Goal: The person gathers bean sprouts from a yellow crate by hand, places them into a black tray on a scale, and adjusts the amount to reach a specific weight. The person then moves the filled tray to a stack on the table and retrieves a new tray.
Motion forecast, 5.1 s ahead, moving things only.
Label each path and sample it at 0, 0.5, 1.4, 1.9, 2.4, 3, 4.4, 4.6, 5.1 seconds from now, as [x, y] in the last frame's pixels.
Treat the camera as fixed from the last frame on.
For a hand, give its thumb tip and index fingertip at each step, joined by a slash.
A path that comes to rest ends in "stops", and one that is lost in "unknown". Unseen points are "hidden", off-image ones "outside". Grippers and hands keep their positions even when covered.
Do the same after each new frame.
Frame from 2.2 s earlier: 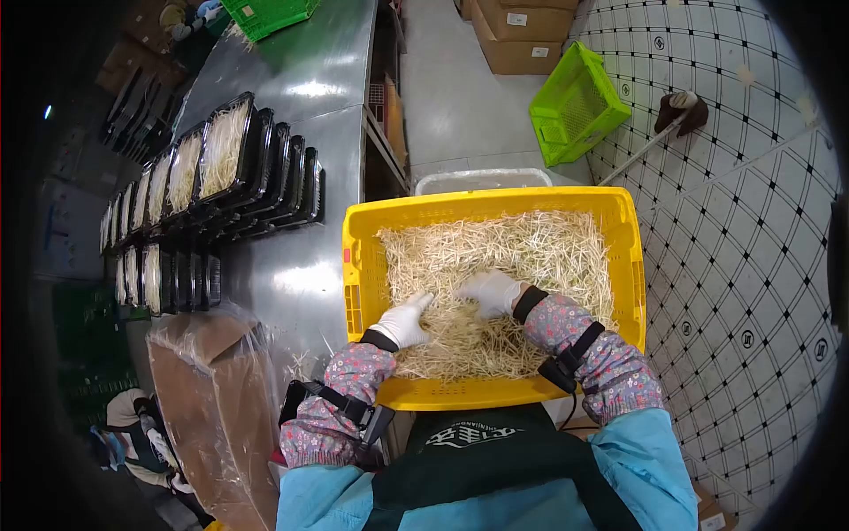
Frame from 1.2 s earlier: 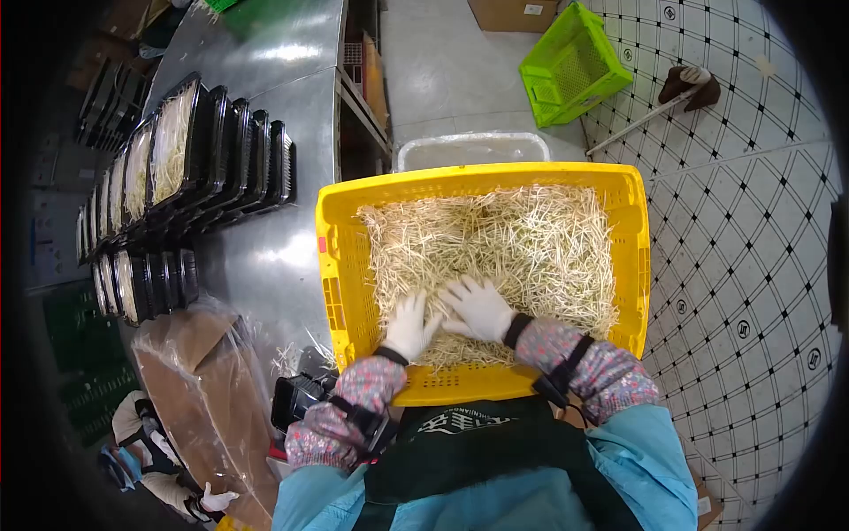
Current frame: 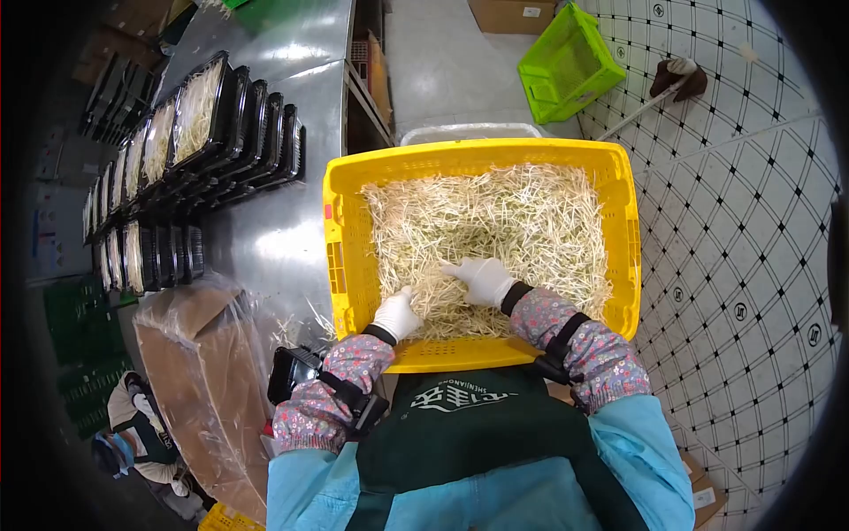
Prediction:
black plastic tray: [293, 376] [293, 376] [293, 376] [293, 376] [293, 376] [295, 377] [295, 491] stops
handful of bean sprouts: hidden hidden hidden hidden [434, 263] [441, 261] [297, 487] [292, 485] [295, 480]
left hand: [419, 316]/[413, 295] [437, 336]/[444, 291] [440, 313]/[439, 273] [327, 342]/[322, 323] [266, 409]/[247, 405] [291, 410]/[288, 413] [306, 501]/[289, 504] [301, 501]/[277, 501] [298, 493]/[281, 491]
right hand: [468, 290]/[443, 268] [468, 274]/[444, 240] [462, 263]/[450, 234] [436, 330]/[420, 268] [442, 289]/[429, 224] [447, 295]/[424, 239] [302, 488]/[285, 494] [314, 491]/[293, 490] [289, 464]/[276, 461]

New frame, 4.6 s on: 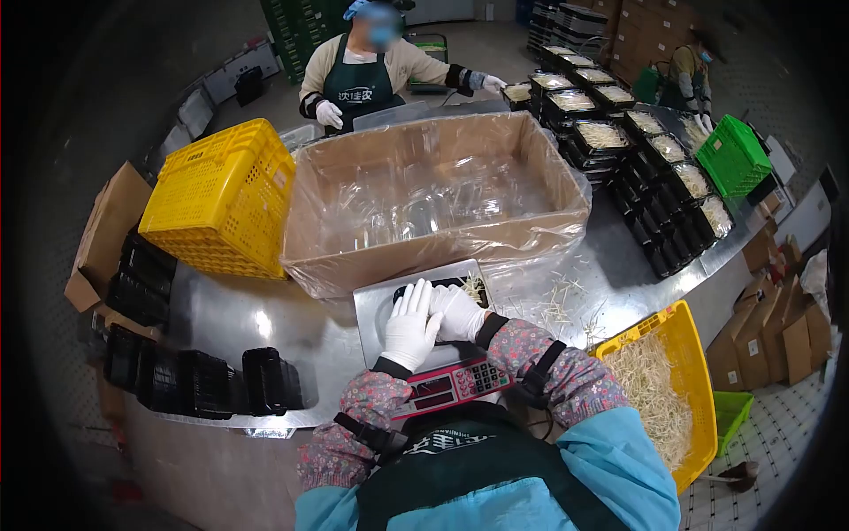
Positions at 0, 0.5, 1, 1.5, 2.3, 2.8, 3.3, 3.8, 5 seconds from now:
black plastic tray: [438, 309] [448, 307] [451, 306] [451, 306] [421, 329] [427, 311] [445, 285] [441, 293] [441, 293]
handful of bean sprouts: [446, 303] [454, 307] [452, 305] [452, 305] [431, 326] [436, 307] [436, 298] [437, 290] [437, 290]
left hand: [437, 317]/[425, 281] [440, 312]/[437, 287] [426, 305]/[418, 278] [408, 306]/[391, 280] [431, 333]/[416, 307] [444, 317]/[431, 286] [448, 298]/[445, 270] [570, 327]/[581, 288] [666, 407]/[673, 392]
right hand: [434, 329]/[422, 300] [489, 303]/[485, 285] [502, 248]/[498, 243] [479, 274]/[471, 253] [475, 237]/[473, 225] [481, 261]/[488, 238] [432, 308]/[450, 267] [662, 372]/[685, 352] [685, 420]/[690, 427]

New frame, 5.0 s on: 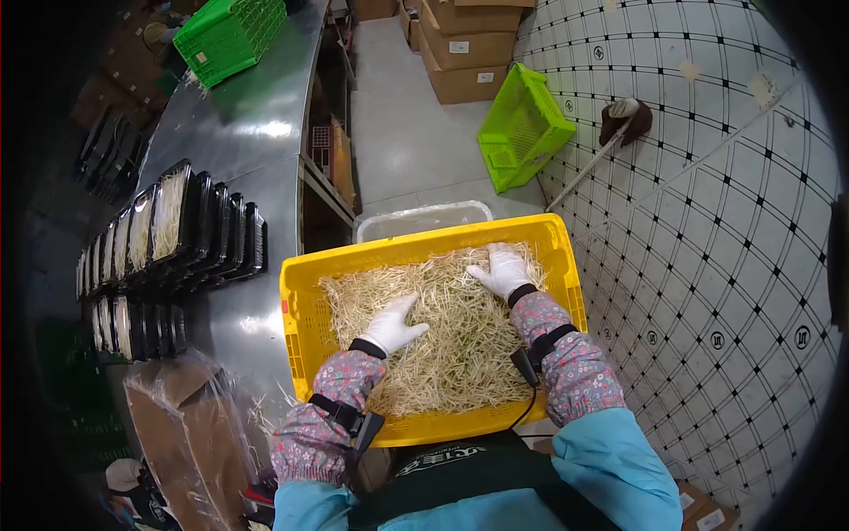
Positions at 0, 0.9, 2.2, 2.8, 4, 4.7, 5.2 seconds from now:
left hand: [425, 327]/[413, 294] [464, 309]/[444, 263] [396, 420]/[400, 389] [398, 394]/[366, 352] [392, 367]/[369, 317] [388, 384]/[385, 350] [369, 421]/[352, 401]
right hand: [470, 269]/[490, 247] [463, 284]/[483, 267] [439, 403]/[413, 368] [419, 384]/[390, 338] [428, 354]/[395, 308] [407, 314]/[397, 286] [398, 332]/[389, 303]

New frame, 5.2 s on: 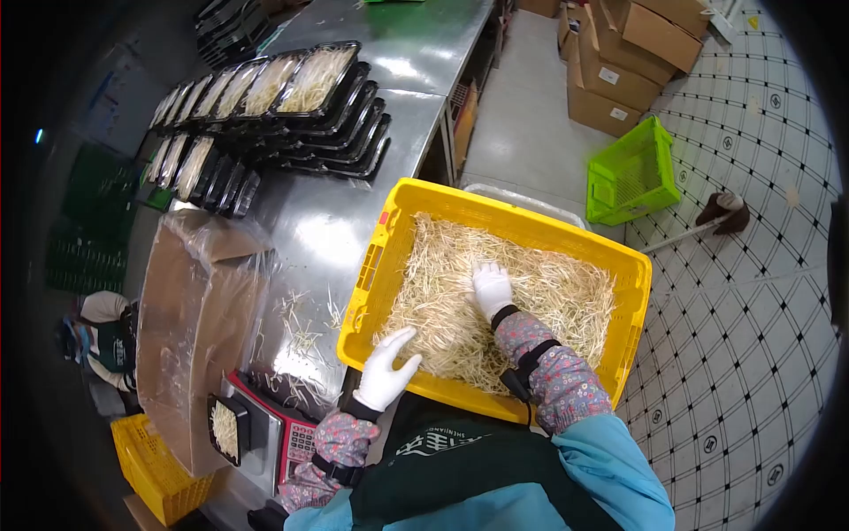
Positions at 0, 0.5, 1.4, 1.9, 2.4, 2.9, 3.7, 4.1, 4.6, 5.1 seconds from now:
black plastic tray: [228, 429] [228, 429] [217, 444] [222, 432] [212, 441] [216, 444] [220, 432] [220, 451] [226, 444] [213, 452]
handful of bean sprouts: [475, 279] [469, 284] [200, 460] [216, 435] [212, 440] [217, 444] [222, 426] [221, 447] [226, 441] [213, 452]
left hand: [417, 359]/[411, 333] [361, 433]/[354, 416] [206, 464]/[193, 456] [223, 438]/[211, 427] [208, 457]/[197, 446] [215, 443]/[207, 436] [217, 425]/[208, 417] [217, 446]/[206, 438] [221, 432]/[212, 424] [222, 498]/[214, 491]
right hand: [469, 293]/[475, 264] [466, 273]/[475, 254] [205, 440]/[192, 435] [223, 421]/[219, 413] [235, 358]/[238, 350] [210, 442]/[204, 435] [226, 419]/[225, 408] [256, 373]/[241, 354] [180, 378]/[169, 365] [188, 380]/[173, 358]

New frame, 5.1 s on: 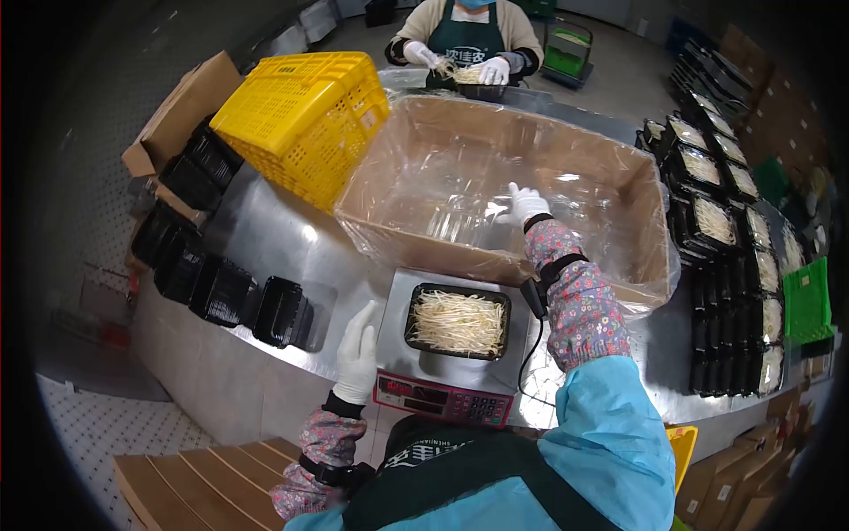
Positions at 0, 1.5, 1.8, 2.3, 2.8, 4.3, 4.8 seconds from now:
black plastic tray: [458, 321] [459, 323] [459, 321] [472, 324] [671, 283] [725, 211] [725, 211]
handful of bean sprouts: [458, 321] [459, 324] [459, 322] [472, 324] [673, 282] [727, 209] [727, 209]
clear plastic lid: [511, 206] [460, 320] [460, 318] [473, 323] [670, 281] [727, 209] [727, 209]
left hand: [369, 329]/[369, 307] [417, 295]/[422, 289] [420, 295]/[422, 288] [426, 341]/[421, 338] [584, 324]/[586, 288] [306, 332]/[269, 319] [288, 328]/[286, 326]
right hand: [500, 221]/[515, 189] [502, 306]/[509, 302] [500, 300]/[502, 303] [503, 357]/[520, 357] [697, 281]/[703, 275] [752, 219]/[758, 206] [693, 306]/[710, 284]

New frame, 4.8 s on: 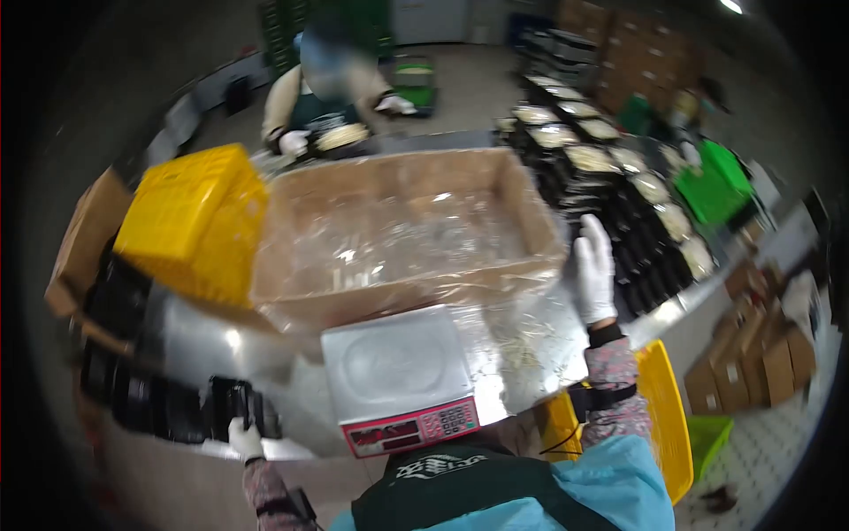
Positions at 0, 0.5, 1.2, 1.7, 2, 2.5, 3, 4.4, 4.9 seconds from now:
black plastic tray: [231, 409] [446, 298] [552, 350] [552, 350] [552, 350] [527, 348] [535, 347] [409, 366] [413, 364]
handful of bean sprouts: hidden hidden hidden hidden hidden [622, 417] [618, 433] [405, 365] [413, 363]
left hand: [250, 424]/[247, 423] [431, 343]/[438, 329] [604, 411]/[620, 395] [571, 362]/[577, 351] [539, 337]/[540, 326] [518, 335]/[501, 318] [515, 338]/[511, 340] [401, 371]/[392, 340] [376, 367]/[367, 340]
right hand: [581, 243]/[587, 220] [620, 384]/[634, 367] [629, 478]/[654, 470] [589, 442]/[622, 408] [620, 431]/[648, 402] [611, 438]/[639, 409] [611, 443]/[625, 425] [399, 388]/[392, 348] [453, 356]/[445, 325]

